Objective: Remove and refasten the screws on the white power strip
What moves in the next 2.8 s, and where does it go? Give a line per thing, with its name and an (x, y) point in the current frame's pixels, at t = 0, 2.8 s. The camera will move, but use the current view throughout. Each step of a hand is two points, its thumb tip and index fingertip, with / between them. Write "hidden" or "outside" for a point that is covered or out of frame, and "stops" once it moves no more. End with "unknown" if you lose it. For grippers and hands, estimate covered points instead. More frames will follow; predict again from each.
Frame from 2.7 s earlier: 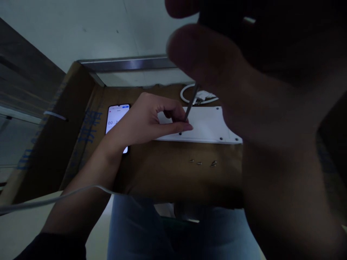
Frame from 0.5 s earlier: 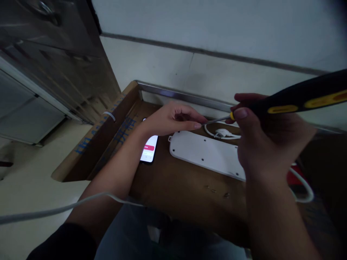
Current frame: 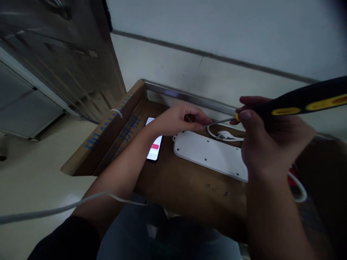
black and yellow screwdriver: (271, 110) (223, 67)
left hand: (208, 130)/(211, 126) (208, 116)/(198, 108)
right hand: (238, 111)/(239, 102) (219, 75)/(235, 33)

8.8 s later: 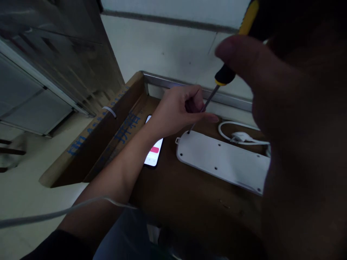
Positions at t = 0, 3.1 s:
left hand: (228, 122)/(194, 115) (206, 143)/(208, 140)

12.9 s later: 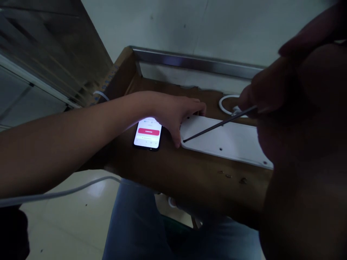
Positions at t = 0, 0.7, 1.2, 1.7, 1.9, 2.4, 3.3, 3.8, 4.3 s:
small metal screw: hidden hidden hidden hidden (213, 145) (218, 157) (228, 179) stops
left hand: (176, 144)/(201, 119) (178, 145)/(201, 120) (178, 144)/(201, 118) (210, 163)/(208, 150) (209, 151)/(203, 154) (208, 169)/(202, 175) (237, 145)/(225, 141) (246, 145)/(237, 144) (204, 153)/(224, 120)

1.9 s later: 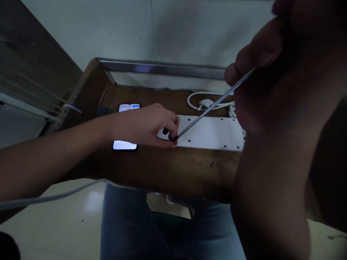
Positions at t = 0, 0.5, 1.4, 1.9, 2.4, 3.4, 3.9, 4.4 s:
black and yellow screwdriver: (250, 74) (255, 86) (249, 80) (253, 80) (242, 75) (233, 72) (240, 64) (245, 59)
small metal screw: (175, 139) (179, 148) (187, 166) stops
left hand: (174, 145)/(172, 148) (181, 161)/(178, 167) (193, 136)/(186, 135) (199, 136)/(196, 136) (179, 148)/(190, 116) stops

